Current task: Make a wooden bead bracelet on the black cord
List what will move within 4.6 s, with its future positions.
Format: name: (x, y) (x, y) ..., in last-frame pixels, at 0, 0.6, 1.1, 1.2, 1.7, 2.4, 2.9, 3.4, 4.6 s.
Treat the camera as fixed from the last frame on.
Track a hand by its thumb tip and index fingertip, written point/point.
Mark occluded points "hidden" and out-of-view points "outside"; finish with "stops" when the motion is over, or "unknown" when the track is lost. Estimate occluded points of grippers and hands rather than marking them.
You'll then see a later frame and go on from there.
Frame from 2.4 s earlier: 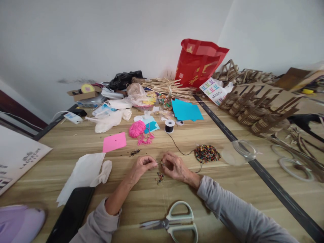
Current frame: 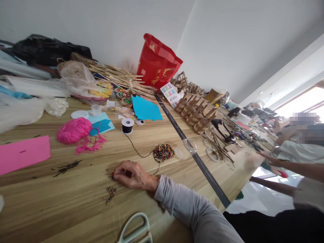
short strand of wooden beads: (111, 175) (111, 176) (111, 176) (111, 176) (113, 177) (115, 180) (113, 180) (112, 182) (116, 180)

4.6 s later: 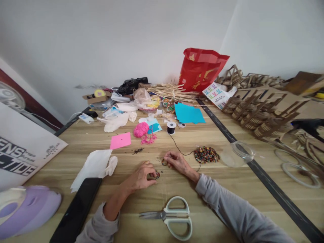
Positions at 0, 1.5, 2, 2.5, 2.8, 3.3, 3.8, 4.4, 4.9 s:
left hand: (155, 182)/(154, 180) (158, 163)/(156, 161) (158, 164)/(157, 163) stops
right hand: (164, 158)/(165, 160) (161, 161)/(163, 163) (161, 161)/(163, 165) stops

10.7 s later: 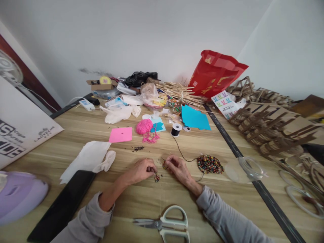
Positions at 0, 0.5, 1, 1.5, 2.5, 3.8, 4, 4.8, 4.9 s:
left hand: (152, 173)/(157, 175) (154, 171)/(156, 173) (157, 167)/(159, 166) stops
right hand: (166, 161)/(167, 164) (165, 162)/(167, 165) (163, 165)/(163, 165) (163, 167)/(163, 169) stops

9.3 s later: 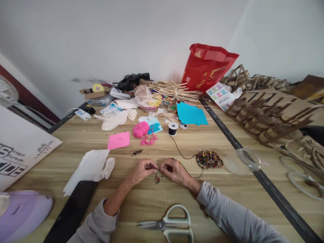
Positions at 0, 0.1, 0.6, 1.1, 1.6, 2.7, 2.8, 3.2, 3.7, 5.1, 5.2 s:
right hand: (162, 170)/(162, 172) (162, 170)/(162, 171) (161, 169)/(160, 171) (160, 169)/(160, 172) (160, 169)/(161, 173) (161, 171)/(161, 172) (164, 170)/(162, 169) (170, 166)/(166, 160) (160, 169)/(160, 170) stops

